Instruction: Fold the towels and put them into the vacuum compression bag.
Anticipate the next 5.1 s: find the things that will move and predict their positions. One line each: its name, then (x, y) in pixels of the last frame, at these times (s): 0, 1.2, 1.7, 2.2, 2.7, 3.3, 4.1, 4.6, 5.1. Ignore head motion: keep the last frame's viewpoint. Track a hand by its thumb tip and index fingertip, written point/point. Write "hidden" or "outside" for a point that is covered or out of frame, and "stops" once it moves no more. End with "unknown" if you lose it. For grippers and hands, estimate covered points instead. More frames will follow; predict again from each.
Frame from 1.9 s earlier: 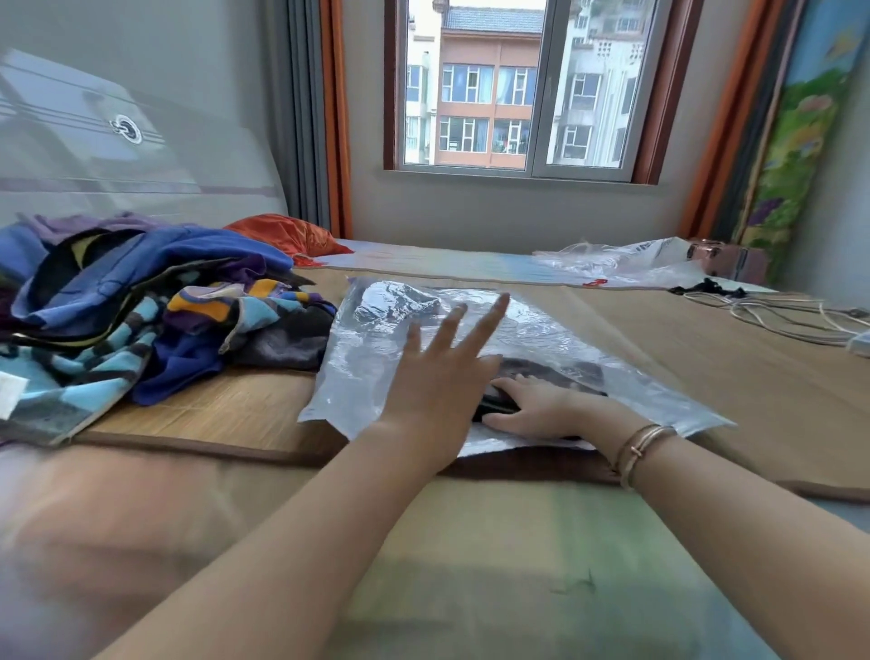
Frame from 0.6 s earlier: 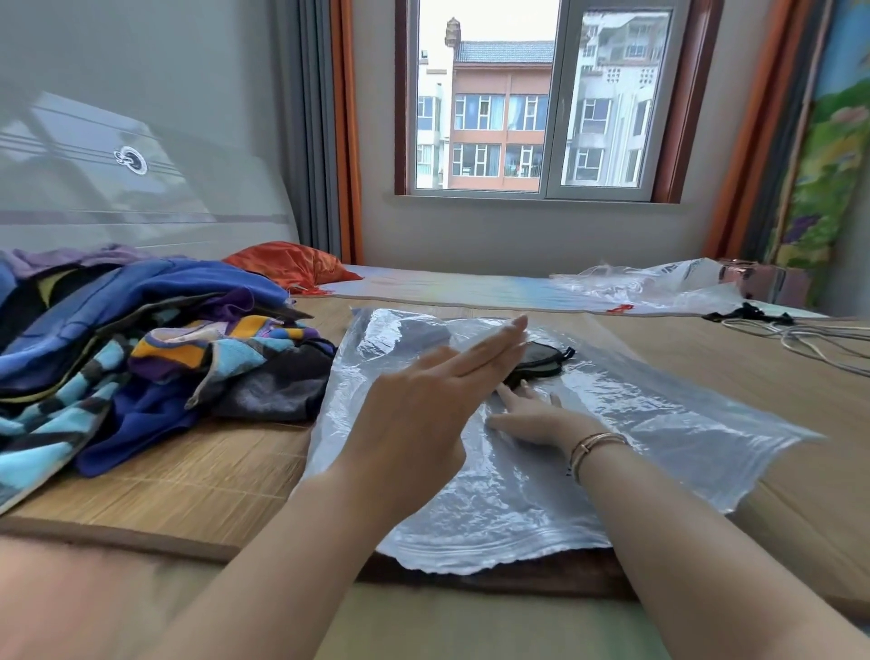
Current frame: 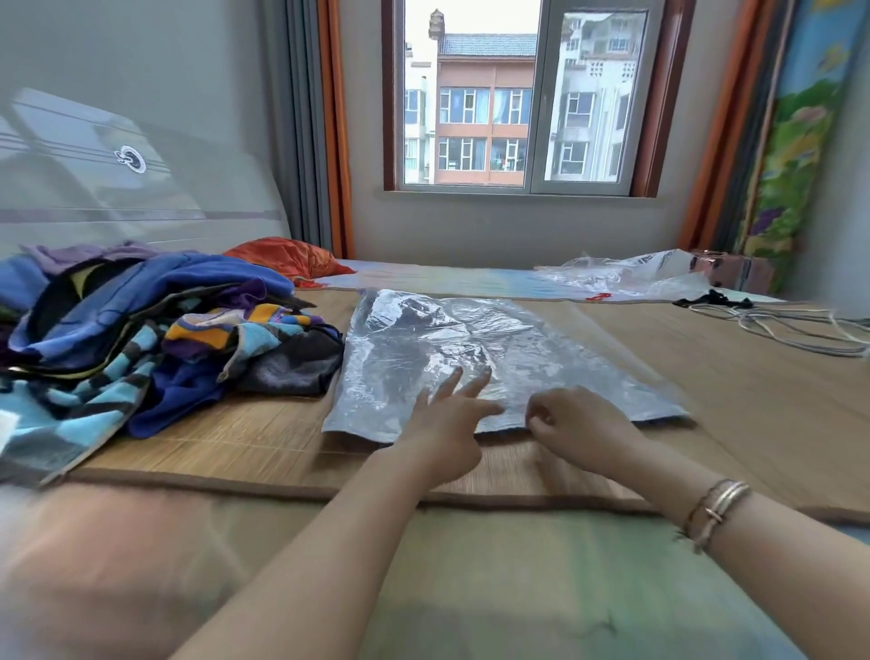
blue microfiber towel: (224, 272) (189, 271) (210, 274) (270, 326) (372, 416) (392, 410) (411, 441) (415, 460) (422, 458)
left hand: (457, 433)/(508, 395) (71, 420)/(82, 373) (69, 410)/(75, 370) (172, 383)/(143, 359) (334, 419)/(320, 416) (357, 407)/(341, 391) (333, 465)/(323, 448) (361, 457)/(350, 473) (366, 439)/(336, 426)
right hand: (532, 415)/(528, 426) (145, 300)/(153, 302) (161, 290)/(167, 292) (284, 275)/(272, 288) (400, 405)/(425, 402) (441, 388)/(434, 395) (515, 425)/(525, 422) (488, 428)/(475, 422) (465, 378)/(473, 382)

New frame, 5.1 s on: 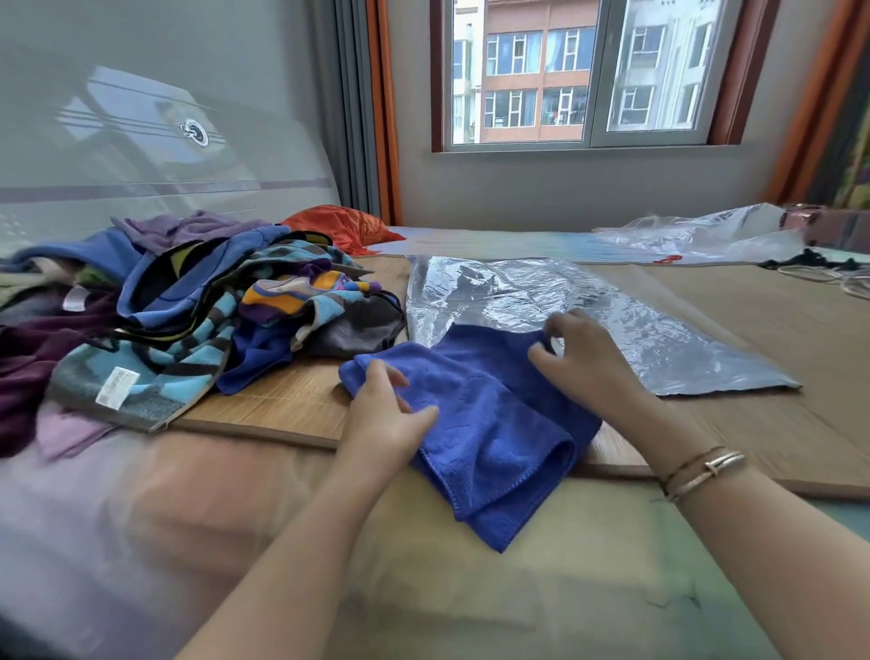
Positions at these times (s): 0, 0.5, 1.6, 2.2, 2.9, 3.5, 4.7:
clear plastic vacuum bag: (551, 310) (551, 310) (551, 310) (551, 310) (551, 310) (551, 310) (533, 325)
blue microfiber towel: (487, 422) (465, 431) (463, 434) (456, 435) (437, 416) (433, 406) (726, 415)
left hand: (434, 401)/(405, 388) (411, 364)/(396, 340) (386, 390)/(378, 377) (368, 396)/(369, 368) (420, 421)/(419, 412) (393, 396)/(359, 405) (539, 397)/(527, 397)
right hand: (534, 342)/(542, 347) (483, 437)/(495, 442) (544, 475)/(520, 440) (569, 492)/(501, 456) (465, 376)/(476, 378) (422, 370)/(457, 368) (731, 376)/(714, 386)

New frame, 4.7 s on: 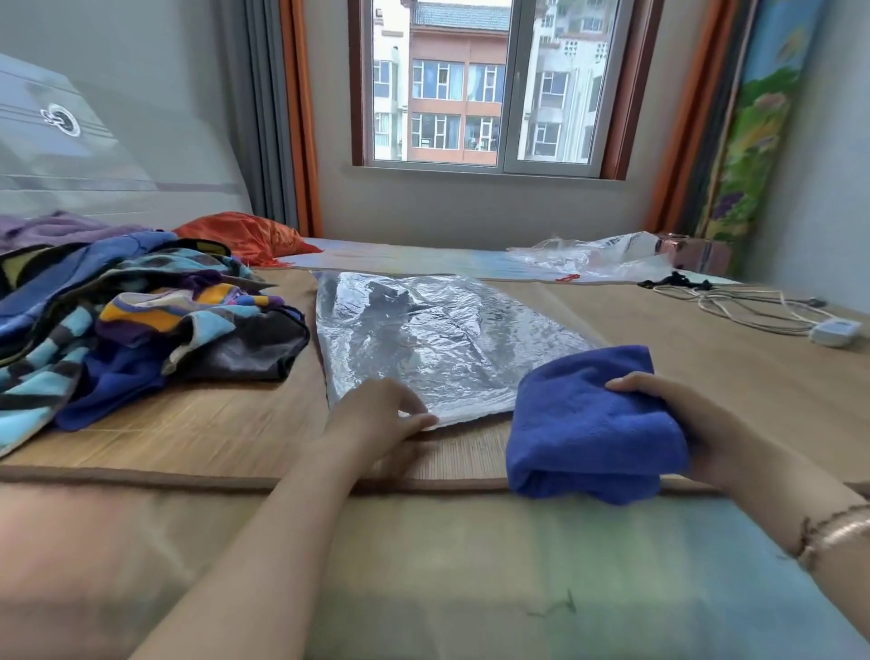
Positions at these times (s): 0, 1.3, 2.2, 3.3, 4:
clear plastic vacuum bag: (442, 340) (504, 361) (459, 370) (428, 354) (442, 340)
blue microfiber towel: (591, 425) (404, 375) (375, 328) (341, 321) (341, 321)
left hand: (436, 414)/(425, 414) (350, 402)/(365, 299) (288, 387)/(309, 295) (310, 437)/(356, 401) outside/(17, 383)
right hand: (599, 387)/(588, 396) (413, 385)/(410, 365) (340, 373)/(349, 345) (400, 408)/(413, 417) (158, 355)/(141, 361)

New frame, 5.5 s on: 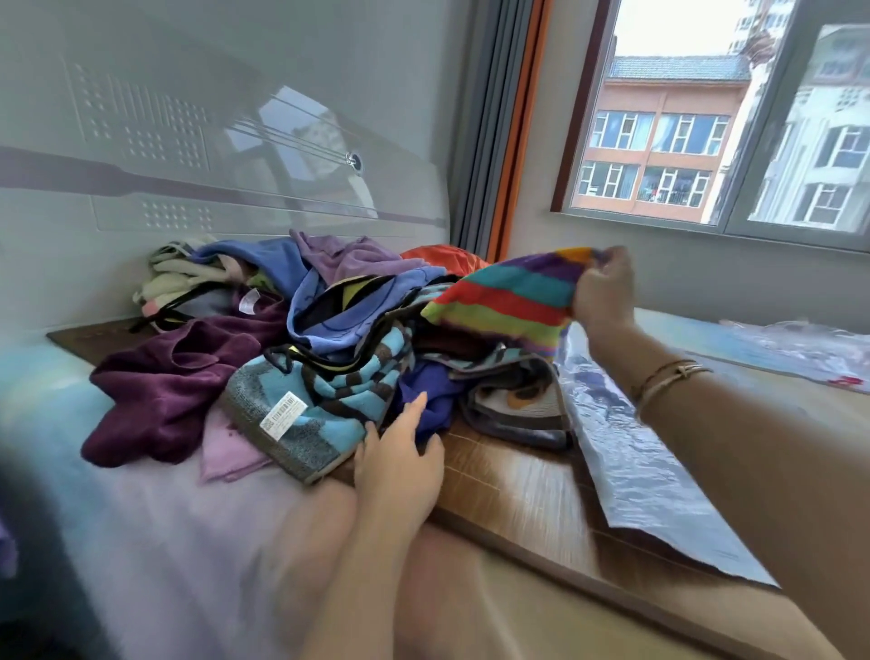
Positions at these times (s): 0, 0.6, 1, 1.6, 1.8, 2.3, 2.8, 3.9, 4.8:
clear plastic vacuum bag: (666, 463) (666, 463) (666, 463) (666, 463) (666, 463) (666, 463) (666, 463) (666, 463) outside
rainbow striped towel: (510, 299) (739, 577) (722, 571) (773, 601) (793, 614) outside outside (652, 537) outside
left hand: (432, 429)/(420, 382) (564, 471)/(594, 470) (710, 557)/(633, 528) (781, 592)/(707, 588) (812, 642)/(727, 594) outside outside (629, 512)/(567, 504) (776, 554)/(737, 513)
right hand: (594, 263)/(587, 256) outside (843, 522)/(855, 538) outside outside outside outside (728, 519)/(749, 499) outside

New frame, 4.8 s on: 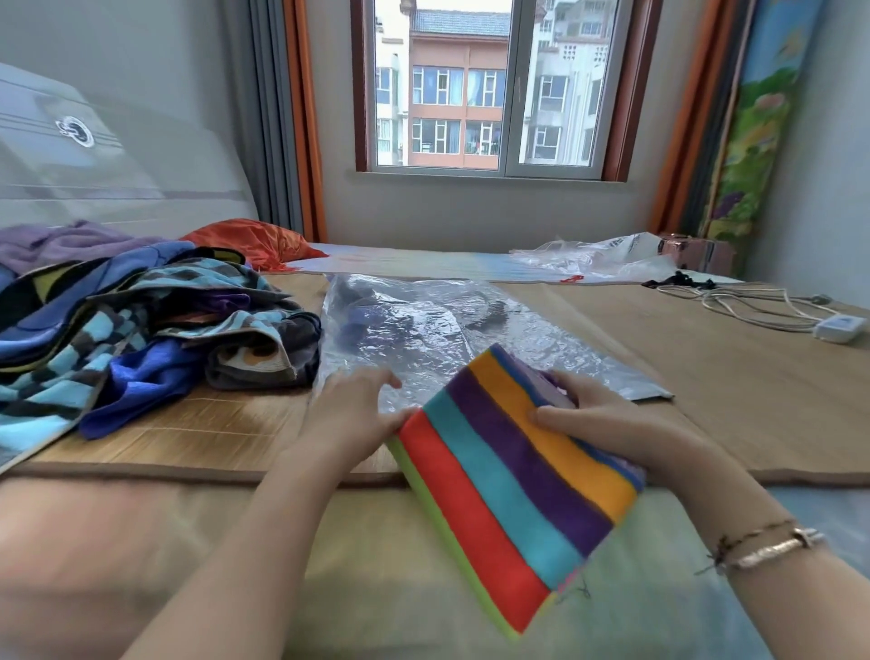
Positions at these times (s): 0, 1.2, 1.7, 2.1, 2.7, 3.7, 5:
clear plastic vacuum bag: (449, 333) (455, 325) (495, 349) (467, 366) (481, 368) (449, 364) (471, 363)
rainbow striped towel: (517, 476) (513, 423) (424, 403) (467, 359) (430, 382) (403, 340) (397, 332)
left hand: (416, 406)/(402, 387) (387, 409)/(407, 348) (386, 394)/(384, 310) (342, 410)/(373, 315) (320, 409)/(354, 322) (299, 407)/(336, 310) (19, 434)/(44, 396)
right hand: (520, 418)/(511, 395) (543, 409)/(533, 415) (459, 436)/(414, 400) (496, 350)/(492, 332) (385, 416)/(369, 364) (352, 389)/(345, 355) (138, 376)/(143, 384)

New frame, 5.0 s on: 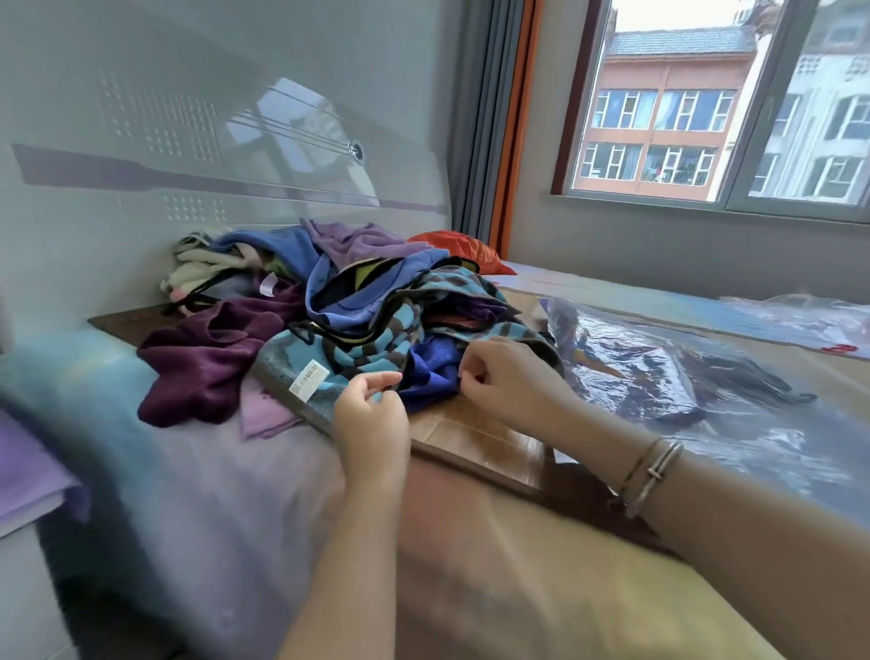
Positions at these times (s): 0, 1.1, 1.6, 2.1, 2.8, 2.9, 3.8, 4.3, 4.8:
teal and brown striped towel: (347, 354) (488, 305) (757, 447) (712, 497) (654, 495) (663, 499) (868, 490) (805, 528) outside
left hand: (383, 402)/(403, 374) (384, 384)/(381, 366) (724, 366)/(678, 380) (699, 390)/(616, 385) (581, 421)/(608, 421) (602, 403)/(638, 402) (624, 248)/(661, 256) (570, 251)/(576, 266) outside
right hand: (466, 373)/(467, 381) (576, 245)/(564, 230) (806, 391)/(806, 363) (689, 440)/(705, 434) (628, 463)/(612, 459) (632, 450)/(613, 455) outside outside unknown

